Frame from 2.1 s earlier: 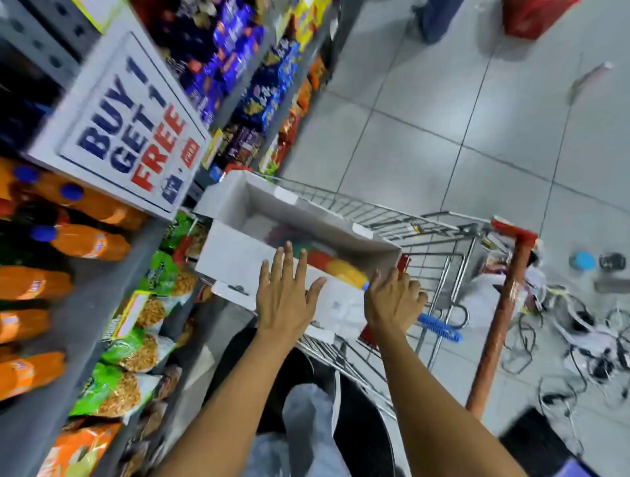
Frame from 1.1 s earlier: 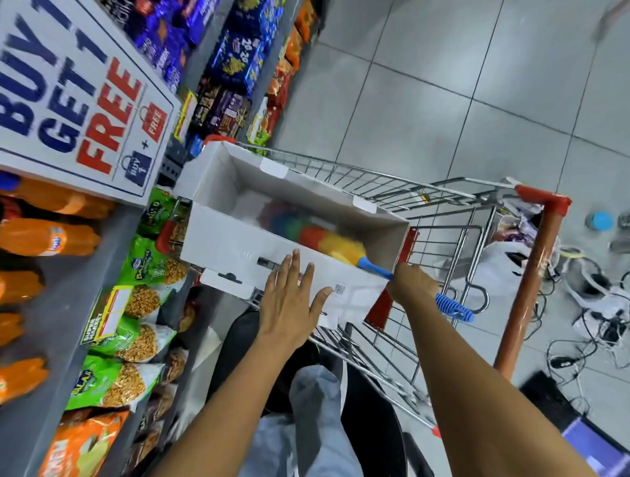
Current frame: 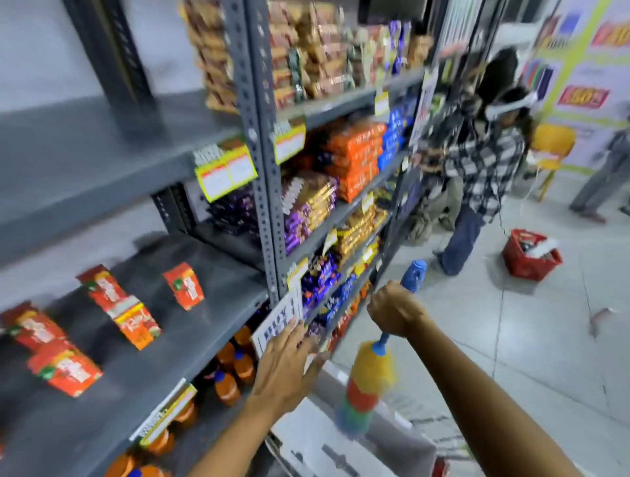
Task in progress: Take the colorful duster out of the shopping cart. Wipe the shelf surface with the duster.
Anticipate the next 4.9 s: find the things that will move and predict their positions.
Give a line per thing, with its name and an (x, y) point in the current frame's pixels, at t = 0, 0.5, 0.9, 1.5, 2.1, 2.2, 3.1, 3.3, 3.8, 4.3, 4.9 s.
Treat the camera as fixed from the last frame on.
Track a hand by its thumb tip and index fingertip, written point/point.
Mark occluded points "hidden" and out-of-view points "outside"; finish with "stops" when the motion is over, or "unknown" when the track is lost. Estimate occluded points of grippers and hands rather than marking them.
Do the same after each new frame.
rainbow feather duster with blue handle: (372, 370) (171, 352) outside hidden outside outside (5, 174) outside outside outside outside
left hand: (325, 350)/(315, 327) outside/(27, 96) unknown
right hand: (378, 303)/(383, 310) (151, 63)/(240, 97) outside/(4, 97) outside outside outside (173, 171)/(166, 190) (100, 168)/(113, 172) outside outside outside

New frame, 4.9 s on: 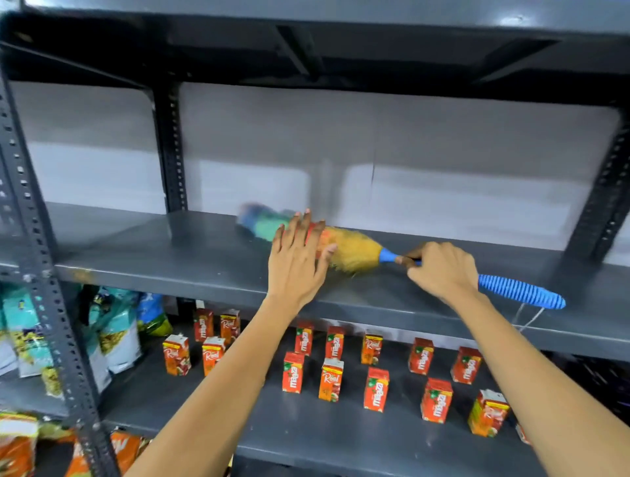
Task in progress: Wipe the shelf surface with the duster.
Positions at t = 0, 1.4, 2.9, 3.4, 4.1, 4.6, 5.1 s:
rainbow feather duster with blue handle: (350, 250) (591, 319) (315, 250) (344, 241) (378, 255) (523, 296) outside
left hand: (329, 243)/(317, 220) (535, 293)/(521, 258) (349, 242)/(337, 224) (355, 246)/(342, 225) (368, 245)/(351, 223) (511, 281)/(495, 252) (574, 307)/(550, 273)
right hand: (403, 256)/(402, 256) outside (380, 255)/(365, 239) (389, 251)/(375, 239) (430, 270)/(415, 258) (610, 332)/(592, 317) outside

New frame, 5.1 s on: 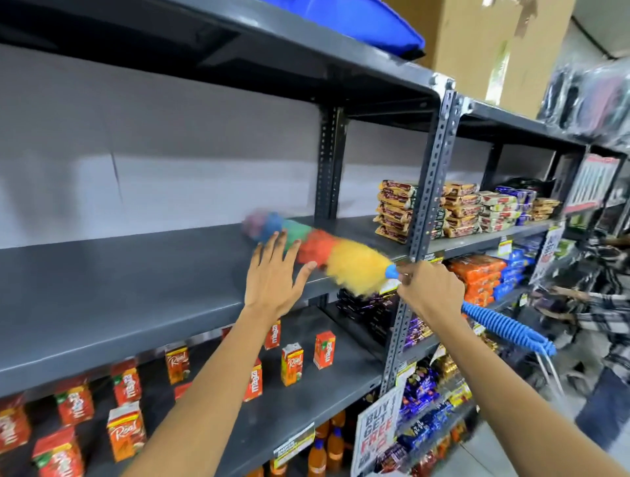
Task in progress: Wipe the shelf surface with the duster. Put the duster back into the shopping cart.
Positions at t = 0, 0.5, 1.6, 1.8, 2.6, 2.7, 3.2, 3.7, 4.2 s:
rainbow feather duster with blue handle: (352, 265) (359, 247) (286, 386) (366, 451) outside outside outside outside outside
left hand: (310, 262)/(295, 239) (268, 253)/(253, 229) (338, 259)/(325, 233) (371, 315)/(359, 287) outside/(433, 454) outside/(438, 470) outside outside outside
right hand: (405, 280)/(402, 273) (381, 269)/(390, 267) (359, 368)/(353, 362) (419, 414)/(417, 410) outside outside outside outside outside

